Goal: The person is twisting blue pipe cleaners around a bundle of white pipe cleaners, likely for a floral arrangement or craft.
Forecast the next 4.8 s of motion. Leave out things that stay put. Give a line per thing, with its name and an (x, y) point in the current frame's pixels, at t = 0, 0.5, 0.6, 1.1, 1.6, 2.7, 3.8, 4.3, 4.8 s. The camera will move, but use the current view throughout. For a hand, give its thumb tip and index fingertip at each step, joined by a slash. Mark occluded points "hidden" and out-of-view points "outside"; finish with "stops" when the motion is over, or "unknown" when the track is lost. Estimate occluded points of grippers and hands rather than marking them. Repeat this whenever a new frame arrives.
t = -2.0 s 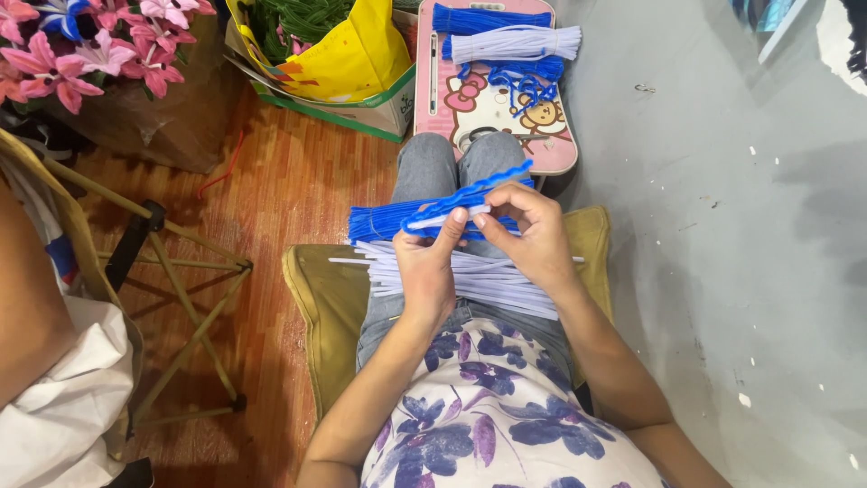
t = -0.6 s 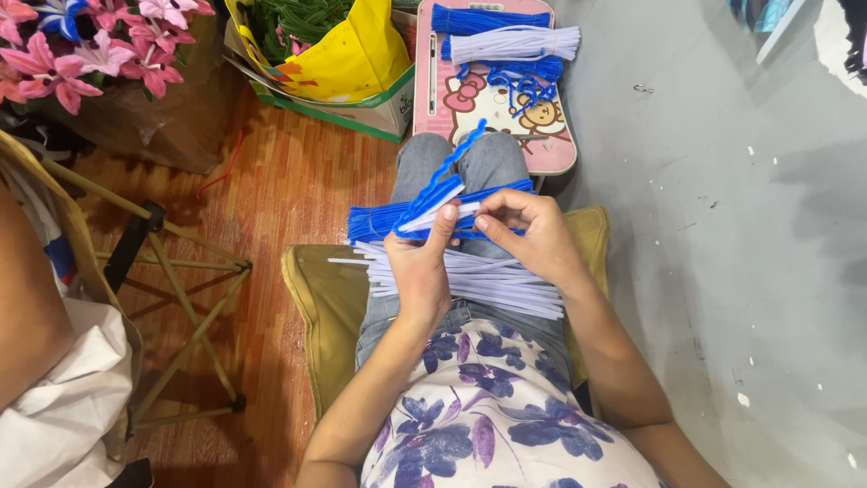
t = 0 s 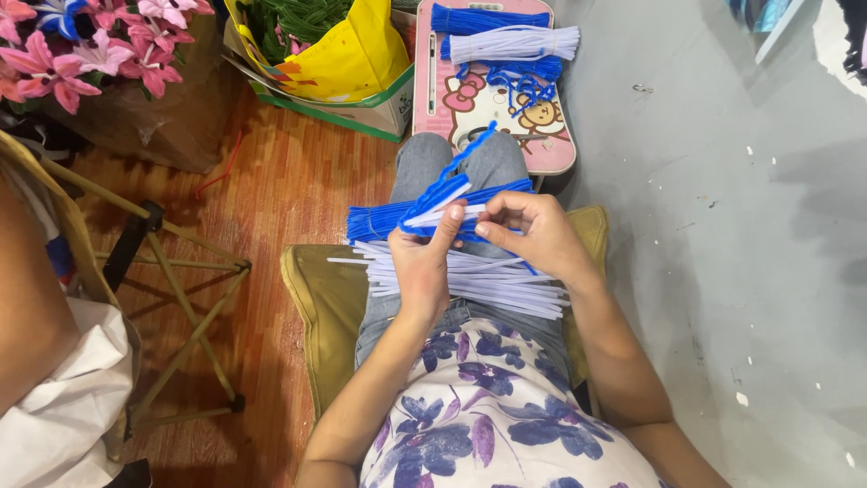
blue and white pipe cleaner petal: (439, 207) (441, 204) (441, 205) (440, 205) (483, 228) (475, 225) stops
left hand: (464, 209)/(460, 203) (469, 209)/(458, 200) (469, 209)/(458, 200) (468, 207)/(459, 201) (507, 242)/(492, 234) (490, 233)/(483, 229) (495, 230)/(489, 226) (498, 229)/(494, 224) (498, 226)/(495, 218)
right hand: (480, 226)/(481, 225) (477, 220)/(482, 215) (476, 222)/(479, 215) (483, 220)/(485, 208) (515, 204)/(501, 204) (504, 215)/(501, 214) (503, 215)/(503, 215) (502, 220)/(502, 220) (501, 220)/(499, 221)

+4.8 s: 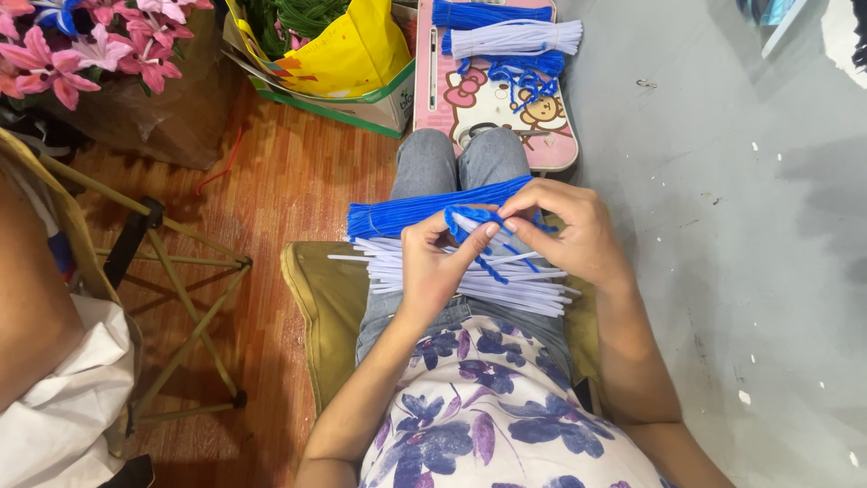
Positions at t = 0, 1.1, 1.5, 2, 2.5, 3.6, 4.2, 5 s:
blue and white pipe cleaner petal: (475, 222) (483, 229) (467, 217) (462, 214) (452, 211) (460, 211) (457, 213) (463, 207)
left hand: (500, 222)/(497, 214) (504, 228)/(492, 244) (492, 214)/(482, 238) (476, 219)/(467, 233) (464, 212)/(460, 225) (487, 228)/(473, 208) (486, 216)/(477, 210) (471, 214)/(465, 216)
right hand: (503, 216)/(500, 217) (507, 211)/(509, 213) (499, 220)/(497, 207) (493, 212)/(494, 205) (480, 211)/(480, 200) (485, 212)/(486, 195) (484, 208)/(483, 201) (491, 207)/(485, 196)

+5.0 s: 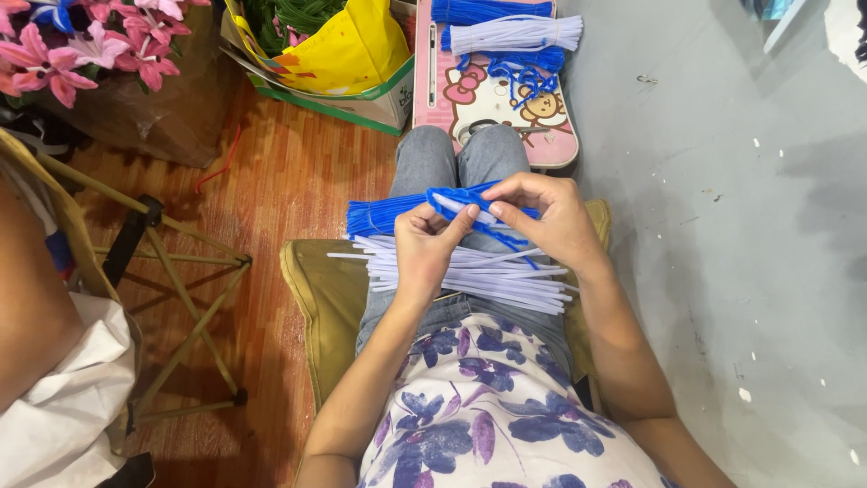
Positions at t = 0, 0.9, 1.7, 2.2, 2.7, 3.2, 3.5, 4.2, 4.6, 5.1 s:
blue and white pipe cleaner petal: (462, 205) (465, 207) (449, 203) (456, 205) (457, 211) (450, 211) (443, 209) (447, 212) (433, 205) (426, 205)
left hand: (470, 212)/(464, 214) (478, 214)/(471, 214) (467, 205)/(461, 205) (479, 215)/(467, 208) (481, 222)/(471, 211) (481, 211)/(475, 212) (470, 200)/(468, 212) (477, 206)/(474, 202) (459, 195)/(456, 191) (452, 191)/(447, 185)
right hand: (489, 204)/(484, 194) (490, 201)/(488, 193) (476, 212)/(484, 198) (482, 213)/(490, 201) (487, 218)/(493, 210) (484, 216)/(483, 199) (474, 219)/(476, 192) (485, 207)/(482, 205) (483, 208)/(487, 186) (468, 206)/(461, 204)

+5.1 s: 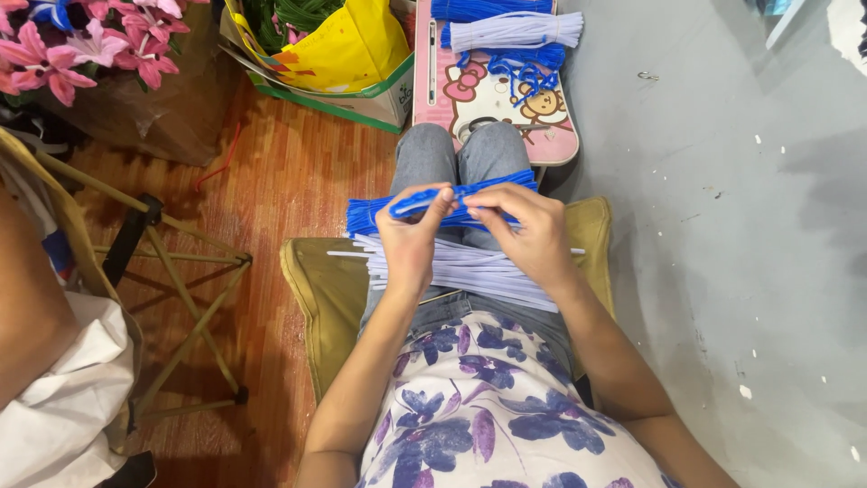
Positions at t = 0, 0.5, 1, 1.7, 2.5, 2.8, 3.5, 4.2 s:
blue and white pipe cleaner petal: (427, 203) (463, 224) (419, 201) (413, 201) (444, 205) (446, 209) (425, 197) (433, 211)
left hand: (453, 190)/(448, 183) (501, 230)/(494, 220) (453, 192)/(447, 185) (442, 189)/(436, 185) (475, 199)/(468, 198) (478, 207)/(471, 203) (451, 186)/(446, 184) (471, 212)/(456, 212)
right hand: (469, 205)/(463, 202) (491, 196)/(496, 199) (444, 221)/(453, 222) (447, 222)/(446, 226) (477, 188)/(483, 197) (471, 198)/(475, 209) (450, 218)/(457, 210) (463, 218)/(472, 213)

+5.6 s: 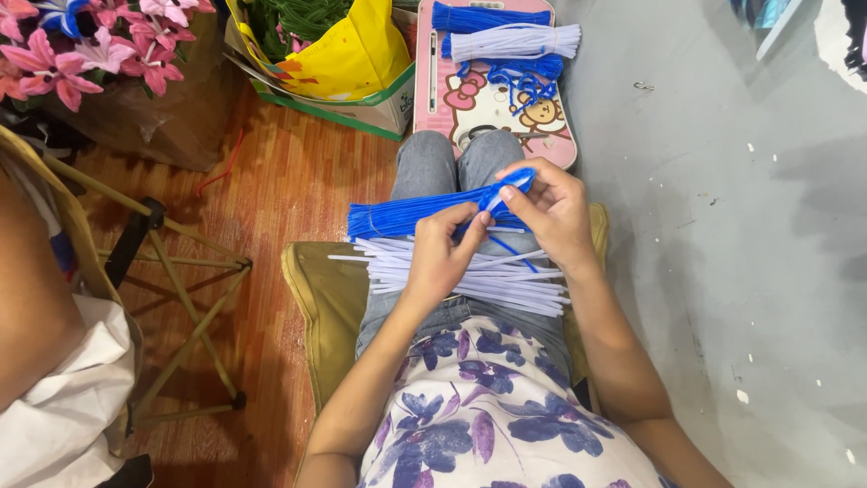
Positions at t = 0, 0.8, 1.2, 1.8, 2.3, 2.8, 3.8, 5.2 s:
blue and white pipe cleaner petal: (503, 192) (490, 204) (491, 207) (496, 206) (492, 204) (487, 204) (477, 204) hidden
left hand: (489, 213)/(490, 228) (475, 218)/(465, 234) (479, 220)/(469, 242) (482, 222)/(474, 240) (478, 213)/(468, 234) (486, 223)/(474, 234) (465, 211)/(455, 229) (436, 233)/(436, 191)
right hand: (501, 186)/(501, 175) (474, 199)/(456, 189) (471, 190)/(451, 175) (500, 184)/(471, 163) (517, 206)/(467, 179) (463, 227)/(461, 246) (485, 186)/(471, 207) (477, 225)/(478, 219)

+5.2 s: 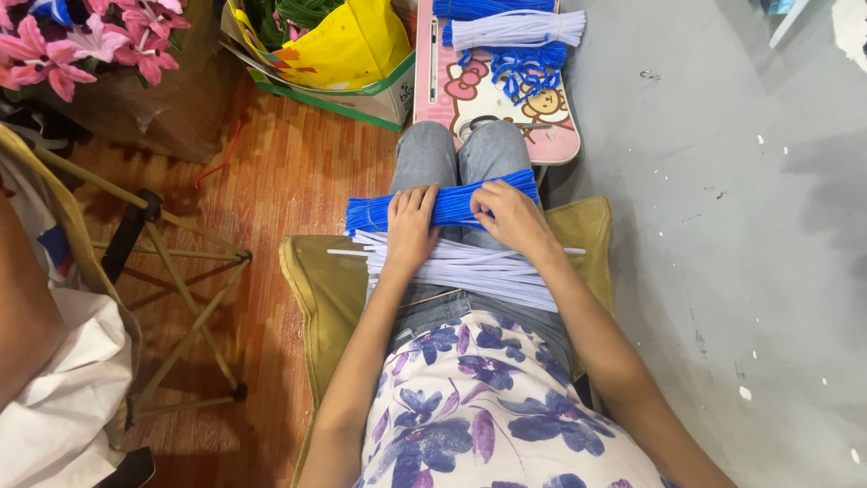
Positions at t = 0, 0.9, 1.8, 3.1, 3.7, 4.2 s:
small bunch of straight blue and white pipe cleaners: hidden (461, 212) (504, 206) (437, 202) (420, 217) (360, 218)
left hand: (436, 227)/(436, 184) (444, 207)/(434, 180) (457, 227)/(436, 182) (422, 167)/(425, 137) (394, 163)/(420, 155) (309, 157)/(339, 165)
right hand: (477, 219)/(479, 214) (470, 220)/(463, 202) (533, 202)/(531, 205) (447, 216)/(445, 233) (433, 233)/(427, 248) (457, 244)/(432, 233)

